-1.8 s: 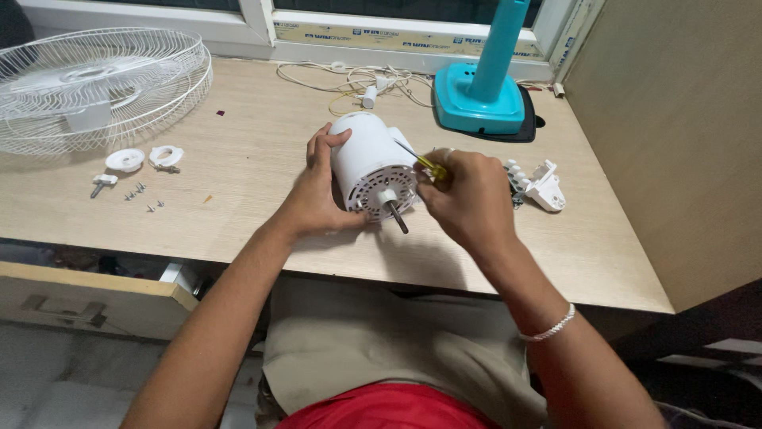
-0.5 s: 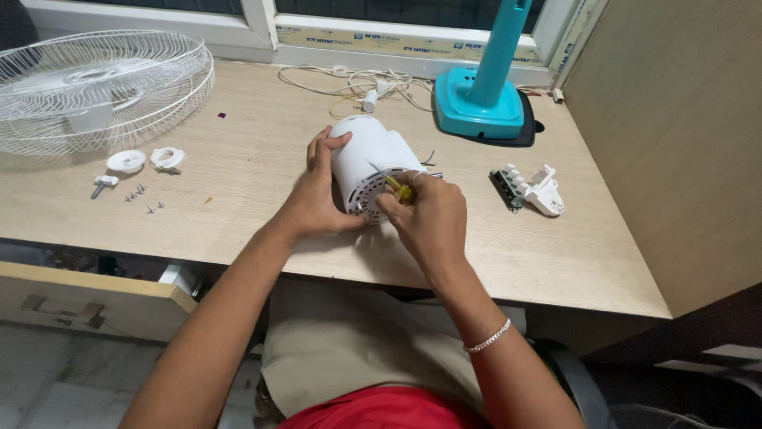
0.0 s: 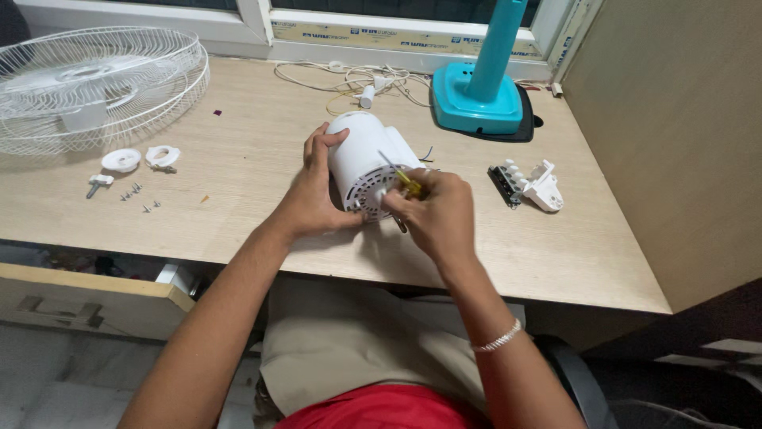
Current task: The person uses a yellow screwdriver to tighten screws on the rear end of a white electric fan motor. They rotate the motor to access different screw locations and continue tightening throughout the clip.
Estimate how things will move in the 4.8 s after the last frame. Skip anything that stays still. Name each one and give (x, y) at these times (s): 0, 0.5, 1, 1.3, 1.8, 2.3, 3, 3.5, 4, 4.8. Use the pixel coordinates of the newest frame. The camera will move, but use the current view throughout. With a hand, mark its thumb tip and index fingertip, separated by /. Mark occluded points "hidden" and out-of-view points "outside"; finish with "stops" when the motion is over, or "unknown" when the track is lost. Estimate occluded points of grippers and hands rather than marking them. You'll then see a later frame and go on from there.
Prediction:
yellow screwdriver: (406, 180) (452, 209) (448, 200) (435, 185) (420, 181) (420, 184) (422, 183) (422, 183) (430, 187) (431, 187)
left hand: (369, 220)/(342, 131) (374, 217)/(340, 135) (360, 194)/(326, 130) (357, 189)/(323, 130) (361, 191)/(324, 131) (368, 194)/(324, 135) (371, 198)/(325, 132) (371, 200)/(325, 132) (368, 196)/(323, 132) (363, 197)/(323, 136)
right hand: (390, 194)/(395, 184) (430, 210)/(433, 209) (419, 198)/(419, 190) (409, 184)/(407, 176) (394, 175)/(396, 173) (396, 180)/(394, 182) (399, 179)/(394, 189) (398, 179)/(394, 192) (405, 180)/(408, 184) (392, 193)/(416, 161)

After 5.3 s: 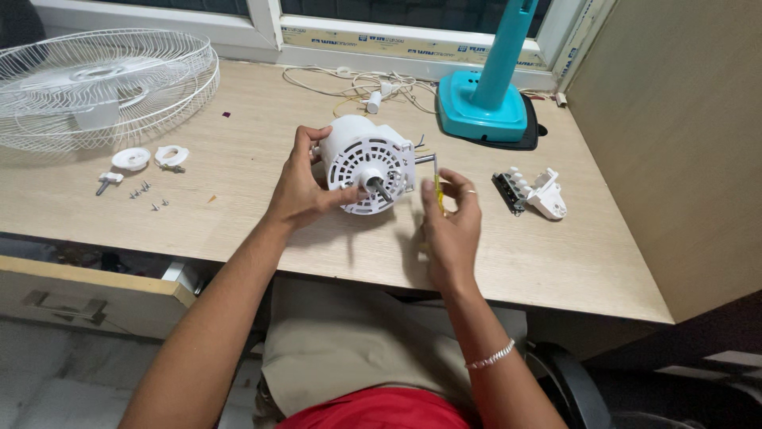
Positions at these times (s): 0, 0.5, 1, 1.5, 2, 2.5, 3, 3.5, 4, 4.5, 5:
yellow screwdriver: (439, 193) (445, 206) (425, 209) (425, 208) (425, 207) (423, 207) (427, 208) (423, 205) (431, 219) (445, 217) (420, 188)
left hand: (365, 195)/(328, 136) (363, 193)/(327, 135) (362, 195)/(326, 136) (365, 195)/(328, 135) (363, 195)/(325, 137) (363, 196)/(326, 137) (365, 195)/(326, 136) (365, 197)/(326, 137) (369, 205)/(330, 137) (362, 214)/(351, 122) (372, 198)/(352, 115)
right hand: (424, 184)/(439, 171) (432, 202)/(439, 193) (411, 204)/(416, 194) (408, 203)/(415, 193) (401, 206)/(420, 197) (402, 208)/(421, 199) (406, 207)/(424, 200) (415, 207)/(427, 196) (421, 217)/(433, 219) (440, 219)/(448, 220) (407, 201)/(413, 179)

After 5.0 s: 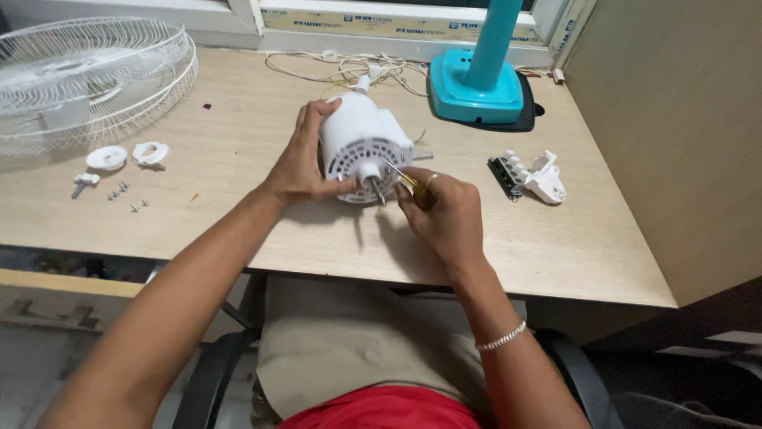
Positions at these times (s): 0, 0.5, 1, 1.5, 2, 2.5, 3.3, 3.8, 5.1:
white fan motor: (363, 148) (354, 144) (353, 143) (351, 143) (352, 143) (353, 144) (354, 164) (343, 164) (324, 168)
yellow screwdriver: (411, 180) (383, 159) (385, 155) (403, 135) (456, 130) (450, 128) (419, 111) (404, 120) (384, 143)
left hand: (363, 192)/(338, 105) (352, 177)/(326, 109) (350, 174)/(322, 110) (350, 175)/(323, 108) (350, 173)/(322, 107) (350, 175)/(320, 110) (374, 213)/(302, 133) (339, 181)/(308, 107) (282, 97)/(292, 115)
right hand: (398, 193)/(403, 170) (385, 165)/(380, 146) (382, 168)/(385, 142) (390, 147)/(390, 145) (443, 128)/(432, 144) (435, 121)/(418, 138) (400, 108)/(391, 118) (385, 121)/(377, 129) (361, 152)/(354, 160)

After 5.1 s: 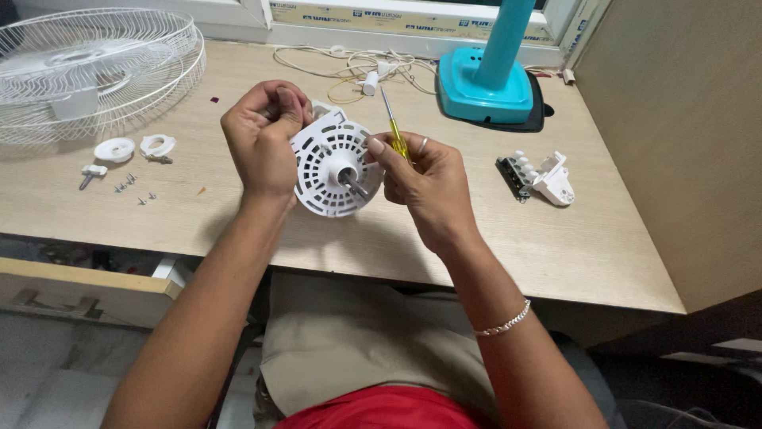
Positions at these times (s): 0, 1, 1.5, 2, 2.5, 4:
yellow screwdriver: (396, 138) (361, 157) (356, 160) (351, 162) (350, 162) (401, 160)
left hand: (294, 89)/(303, 108) (317, 110)/(318, 105) (318, 115)/(318, 108) (312, 110)/(320, 108) (322, 103)/(325, 109) (318, 107)/(321, 109)
right hand: (373, 147)/(366, 155) (346, 174)/(341, 161) (346, 173)/(343, 160) (350, 177)/(348, 155) (351, 180)/(351, 163) (383, 177)/(400, 155)

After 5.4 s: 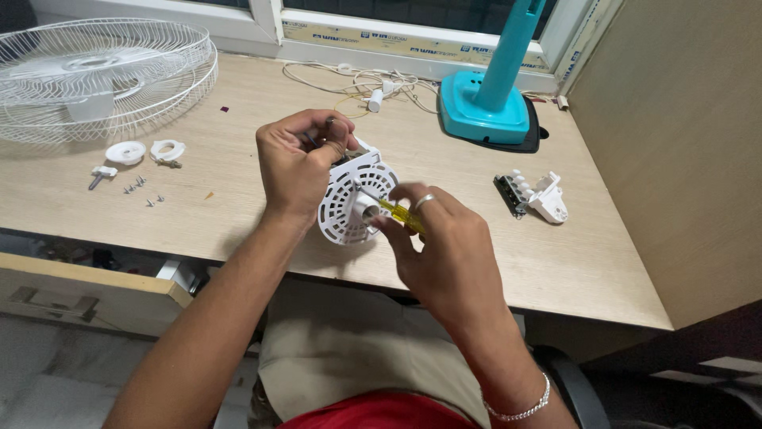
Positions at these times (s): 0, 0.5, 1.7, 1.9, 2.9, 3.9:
yellow screwdriver: (395, 211) (408, 213) (404, 213) (419, 218) (409, 216) (405, 221)
right hand: (378, 216)/(395, 197) (383, 205)/(404, 205) (388, 217)/(419, 212) (394, 208)/(418, 218) (388, 215)/(407, 207) (391, 219)/(411, 216)

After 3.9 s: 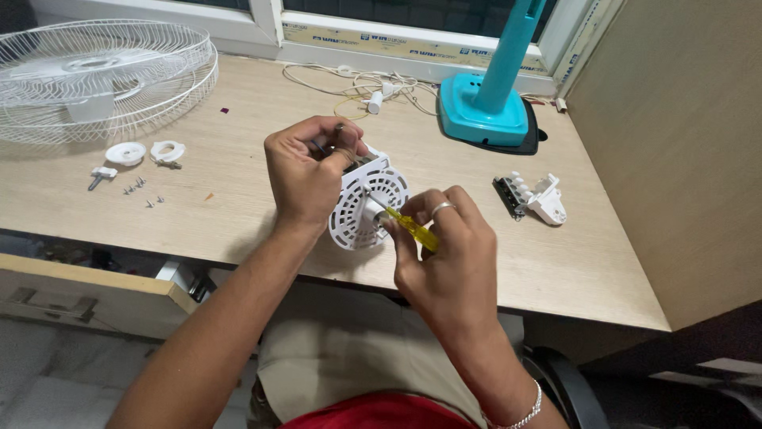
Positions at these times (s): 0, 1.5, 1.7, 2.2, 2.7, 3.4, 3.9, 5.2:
white fan motor: (364, 193) (368, 196) (370, 196) (365, 192) (367, 192) (362, 188) (362, 187) (380, 173)
yellow screwdriver: (405, 222) (408, 226) (418, 231) (420, 231) (408, 230) (391, 218) (406, 232) (461, 221)
left hand: (358, 133)/(361, 136) (363, 139)/(367, 142) (368, 141)/(372, 145) (373, 149)/(375, 153) (364, 147)/(370, 148) (372, 152)/(371, 159) (375, 149)/(372, 158) (404, 182)/(388, 142)
right hand: (390, 220)/(410, 217) (387, 222)/(408, 216) (391, 214)/(403, 212) (391, 211)/(403, 208) (387, 227)/(397, 222) (389, 223)/(396, 227) (388, 222)/(395, 222) (457, 229)/(457, 212)

